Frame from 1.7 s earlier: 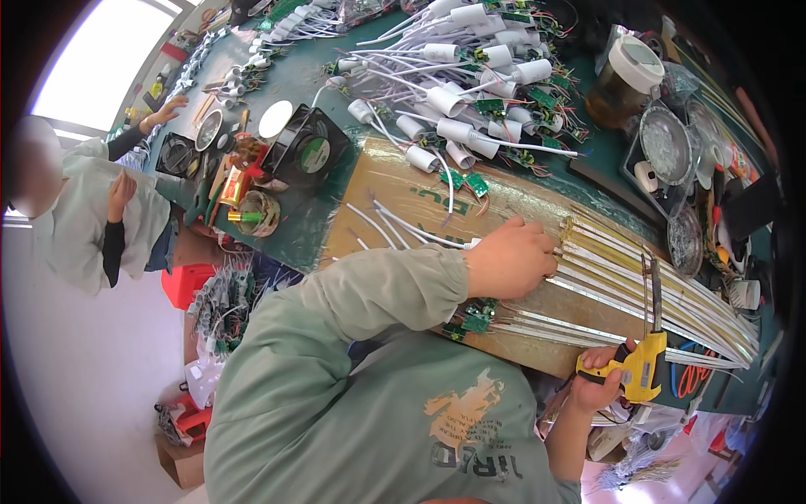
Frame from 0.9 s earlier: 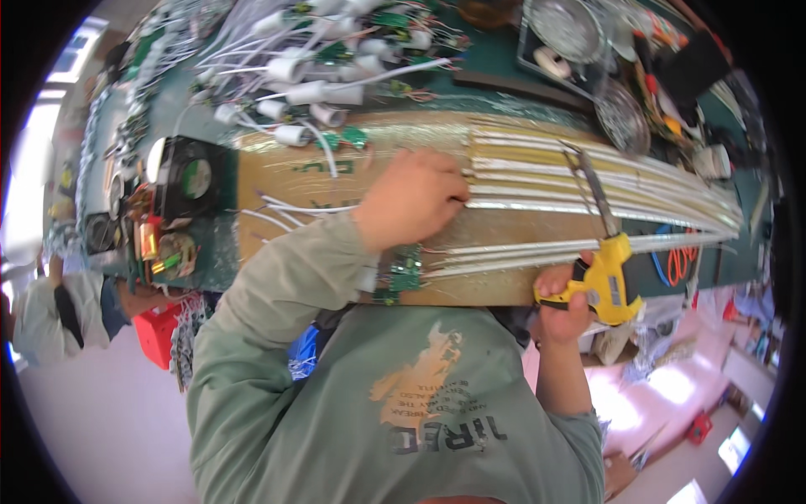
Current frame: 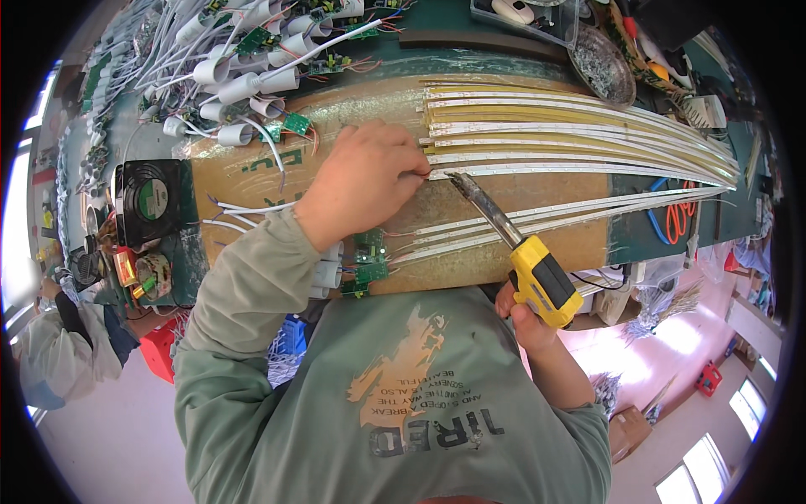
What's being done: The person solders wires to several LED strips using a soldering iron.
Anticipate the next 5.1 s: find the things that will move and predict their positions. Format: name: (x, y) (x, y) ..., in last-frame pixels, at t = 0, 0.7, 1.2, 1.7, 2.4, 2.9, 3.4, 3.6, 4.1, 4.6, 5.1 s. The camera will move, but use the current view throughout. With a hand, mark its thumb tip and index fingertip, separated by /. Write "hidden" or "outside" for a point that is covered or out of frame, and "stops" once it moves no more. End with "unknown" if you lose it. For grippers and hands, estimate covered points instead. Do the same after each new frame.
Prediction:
right hand: (506, 306)/(506, 301) (505, 301)/(508, 287) (506, 297)/(508, 288) (523, 303)/(514, 256) (516, 301)/(511, 298) (508, 304)/(508, 305) (509, 304)/(509, 306) (510, 304)/(512, 301) (510, 301)/(512, 293) (506, 302)/(511, 284) (502, 305)/(509, 288)

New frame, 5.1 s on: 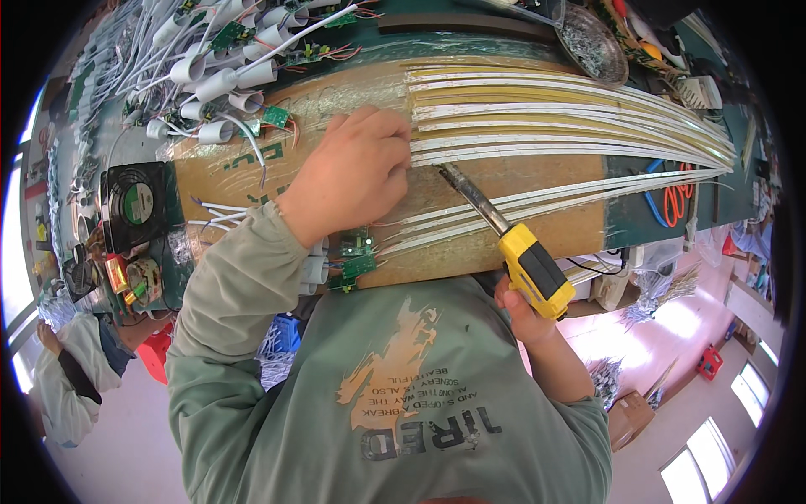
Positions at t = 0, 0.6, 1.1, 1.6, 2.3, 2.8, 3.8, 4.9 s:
right hand: (498, 294)/(504, 276) (495, 300)/(497, 286) (495, 295)/(498, 285) (498, 291)/(503, 274) (497, 293)/(504, 278) (507, 288)/(503, 251) (507, 288)/(506, 253) (501, 294)/(503, 277)

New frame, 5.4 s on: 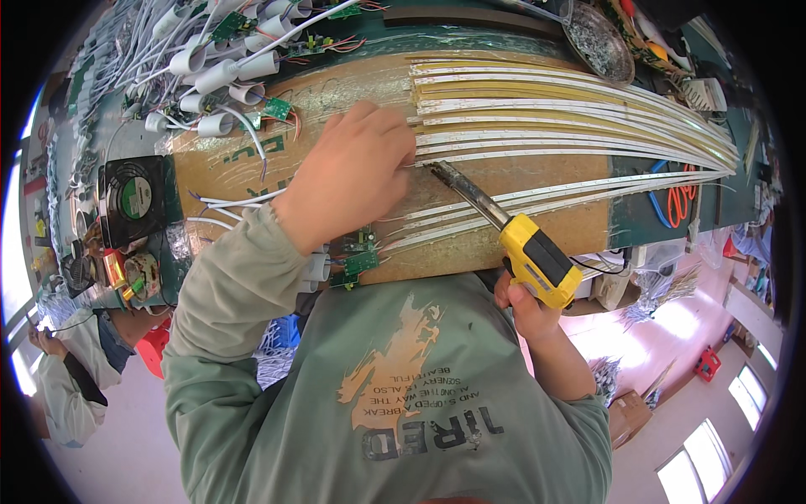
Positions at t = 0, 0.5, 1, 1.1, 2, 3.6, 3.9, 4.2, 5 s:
yellow soldering gun: (531, 249) (532, 251) (532, 252) (532, 251) (526, 253) (534, 249) (580, 235) (665, 148) (610, 202)
right hand: (502, 290)/(505, 272) (502, 290)/(505, 273) (501, 290)/(502, 282) (501, 290)/(502, 282) (496, 291)/(502, 276) (505, 288)/(505, 271) (551, 275)/(551, 229) (645, 176)/(649, 155) (585, 236)/(570, 183)

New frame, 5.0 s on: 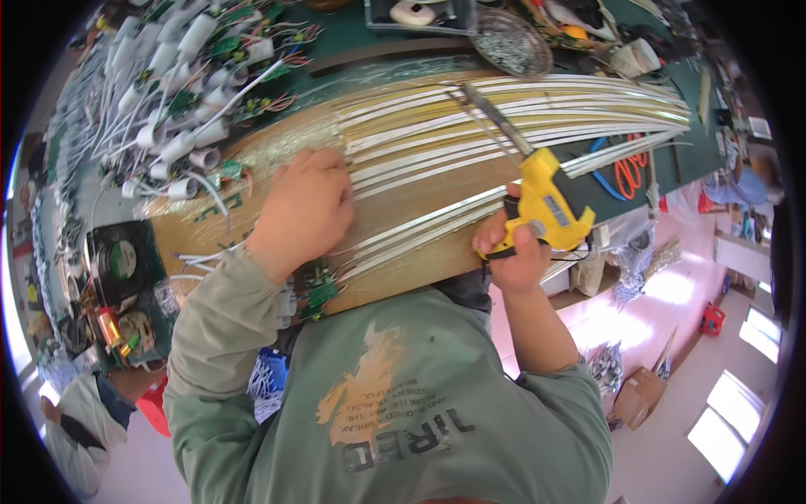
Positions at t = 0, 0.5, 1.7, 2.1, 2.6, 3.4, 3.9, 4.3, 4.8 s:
long white LED strip: (479, 155) (479, 155) (482, 182) (473, 208) stops
white socket with cable and circuit board: (178, 146) (178, 146) (178, 146) (178, 146) (178, 146) (183, 137) (266, 182) (261, 180) (255, 178)
left hand: (341, 202)/(339, 201) (341, 200)/(340, 196) (335, 241)/(335, 228) (350, 214)/(348, 202) (314, 158)/(309, 139) (113, 77)/(122, 55) (188, 162)/(151, 137) (324, 224)/(322, 200) (326, 210)/(323, 205)
right hand: (525, 229)/(506, 184) (506, 231)/(500, 185) (520, 234)/(507, 185) stops

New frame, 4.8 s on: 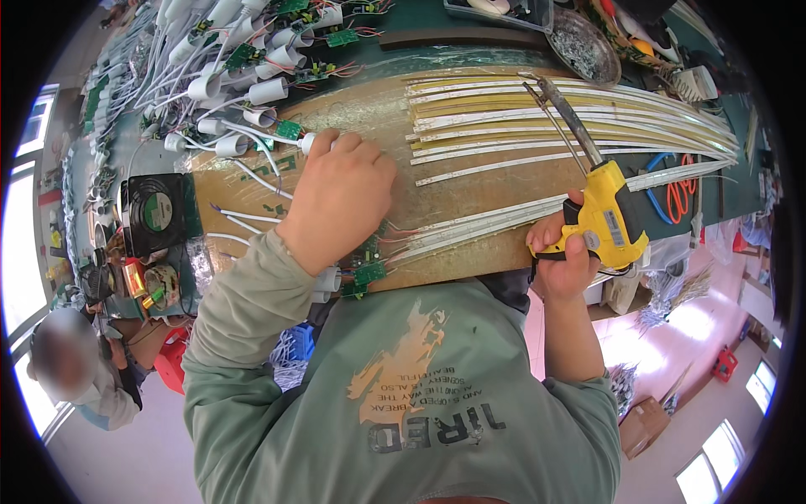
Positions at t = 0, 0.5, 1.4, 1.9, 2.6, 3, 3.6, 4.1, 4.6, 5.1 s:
yellow soldering gun: (607, 205) (537, 262) (530, 261) (530, 260) (529, 257) (535, 259) (534, 262) (534, 262) (531, 261) (544, 265)
left hand: (382, 186)/(379, 181) (395, 193)/(401, 186) stops
right hand: (577, 238)/(569, 188) (505, 309)/(504, 286) (505, 300)/(510, 276) (504, 300)/(510, 279) (504, 297)/(511, 274) (511, 297)/(510, 290) (509, 299)/(510, 289) (508, 300)/(509, 293) (505, 301)/(510, 274) (515, 301)/(516, 290)

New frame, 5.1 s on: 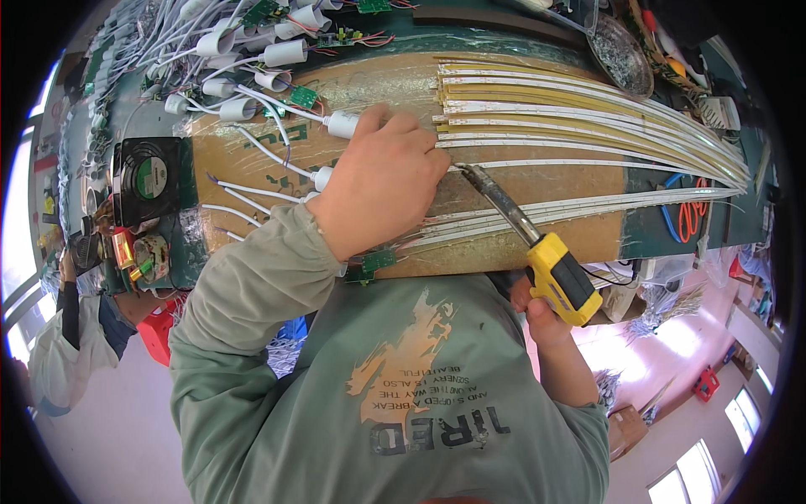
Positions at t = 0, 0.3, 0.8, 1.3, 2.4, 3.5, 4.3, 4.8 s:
yellow soldering gun: (557, 267) (586, 265) (595, 248) (591, 248) (549, 259) (541, 258) (549, 256) (664, 233)
left hand: (430, 181)/(427, 175) (425, 179)/(424, 175) (416, 177)/(426, 166) (397, 187)/(406, 179) (414, 175)/(423, 166) (420, 170)/(432, 162) (420, 170)/(429, 161) (415, 174)/(424, 165)
right hand: (523, 301)/(524, 289) (553, 302)/(548, 268) (567, 288)/(561, 230) (564, 290)/(558, 230) (521, 295)/(528, 266) (512, 294)/(520, 271) (519, 294)/(521, 279) (628, 251)/(632, 208)

